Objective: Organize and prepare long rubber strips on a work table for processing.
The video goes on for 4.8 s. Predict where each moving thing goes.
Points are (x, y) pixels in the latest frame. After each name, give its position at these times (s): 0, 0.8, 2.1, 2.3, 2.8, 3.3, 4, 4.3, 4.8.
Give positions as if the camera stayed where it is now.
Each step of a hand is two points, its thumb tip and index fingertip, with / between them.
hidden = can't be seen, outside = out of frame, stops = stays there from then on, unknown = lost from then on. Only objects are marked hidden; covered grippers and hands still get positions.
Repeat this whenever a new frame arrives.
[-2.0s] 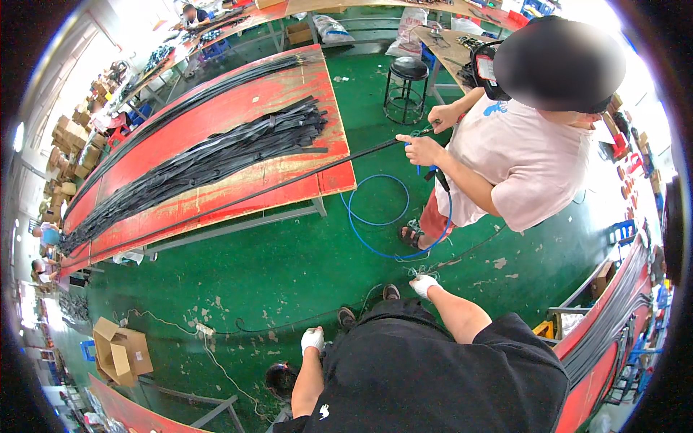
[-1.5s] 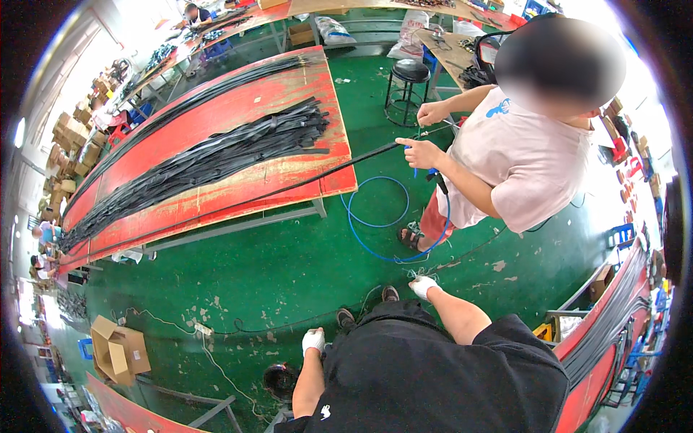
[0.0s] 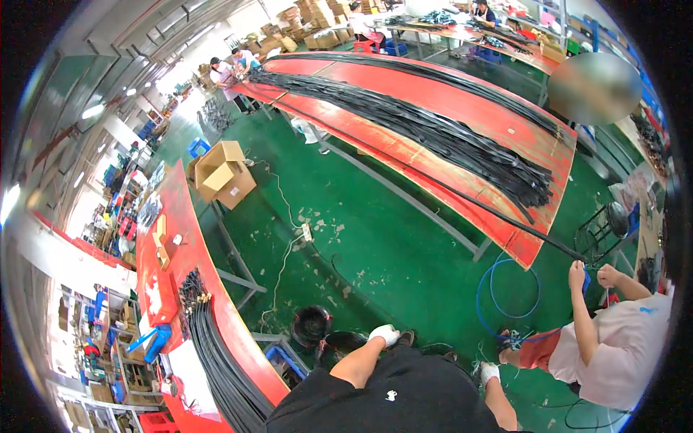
left hand: (398, 332)/(393, 335) (399, 330)/(395, 330) (399, 327)/(395, 329) (397, 328)/(393, 330) (392, 332)/(386, 333) (367, 315)/(363, 318) (349, 313)/(346, 317) (341, 309)/(336, 312) (355, 253)/(352, 259)
right hand: (482, 362)/(479, 364) (483, 360)/(481, 363) (482, 359)/(481, 361) (480, 359)/(478, 362) (472, 365)/(474, 367) (460, 342)/(463, 347) (451, 311)/(454, 316) (441, 292)/(444, 298) (433, 248)/(437, 255)

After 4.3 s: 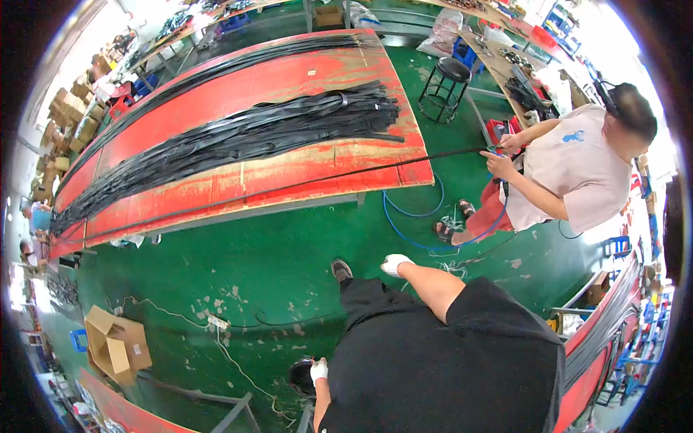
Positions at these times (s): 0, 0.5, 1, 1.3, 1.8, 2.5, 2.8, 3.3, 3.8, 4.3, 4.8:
left hand: (325, 357)/(324, 361) (285, 315)/(287, 320) (284, 345)/(285, 347) (287, 337)/(288, 339) (306, 306)/(305, 309) (304, 325)/(302, 327) (306, 319)/(305, 321) (309, 322)/(308, 325) (306, 329)/(306, 332) (308, 324)/(307, 326) (303, 324)/(302, 328)
right hand: (382, 267)/(387, 266) (341, 245)/(346, 244) (404, 292)/(407, 294) (396, 277)/(397, 278) (404, 273)/(404, 275) (395, 279)/(399, 279) (395, 280)/(399, 281) (403, 276)/(404, 280) (381, 257)/(381, 258) (397, 270)/(399, 271) (385, 282)/(392, 279)

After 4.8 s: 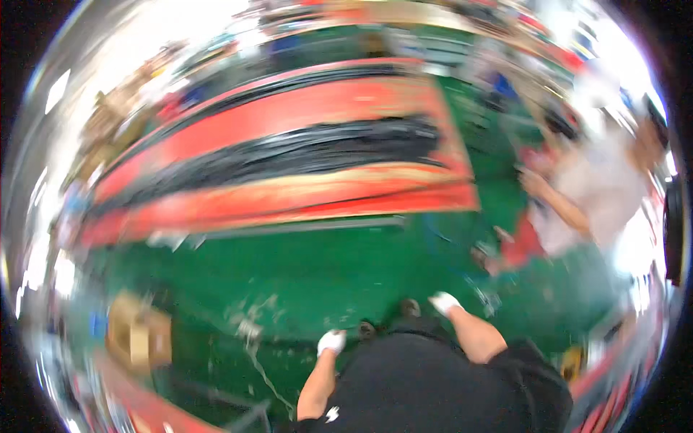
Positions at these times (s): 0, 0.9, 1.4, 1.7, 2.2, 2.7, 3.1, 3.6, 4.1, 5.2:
left hand: (344, 331)/(341, 335) (350, 329)/(348, 332) (350, 346)/(348, 350) (353, 339)/(351, 342) (355, 331)/(352, 335) (355, 333)/(352, 337) (355, 335)/(352, 338) (352, 337)/(347, 339) (342, 332)/(339, 334) (355, 342)/(353, 344)
right hand: (429, 299)/(435, 298) (439, 299)/(439, 302) (431, 285)/(432, 286) (434, 291)/(435, 293) (441, 296)/(441, 297) (440, 295)/(441, 297) (438, 298)/(439, 299) (434, 300)/(438, 301) (436, 306)/(437, 311) (435, 292)/(436, 293)

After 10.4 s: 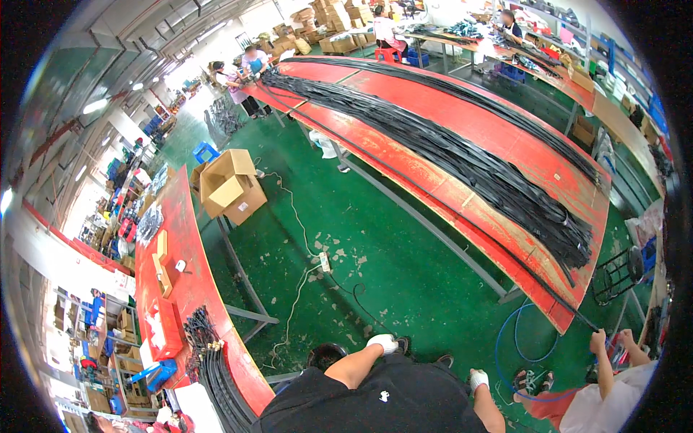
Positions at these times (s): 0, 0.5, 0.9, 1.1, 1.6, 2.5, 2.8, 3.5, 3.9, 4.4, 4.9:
blue air blow gun with hose: (560, 354) (560, 354) (560, 354) (560, 354) (560, 354) (560, 354) (560, 354) (540, 334) (503, 324) (451, 307) (453, 316)
left hand: (397, 345)/(393, 345) (397, 345)/(392, 344) (397, 345)/(392, 344) (398, 345)/(394, 344) (398, 343)/(394, 343) (397, 341)/(393, 336) (494, 381)/(517, 358) (509, 341)/(516, 333) (479, 330)/(484, 320) (446, 308)/(438, 297) (441, 329)/(438, 314)
right hand: (471, 369)/(469, 371) (470, 370)/(469, 372) (471, 371)/(470, 372) (472, 370)/(471, 372) (472, 369)/(473, 370) (468, 370)/(467, 372) (459, 404)/(458, 406) (483, 383)/(484, 381) (476, 348)/(499, 333) (437, 356)/(443, 349) (559, 310)/(569, 309)

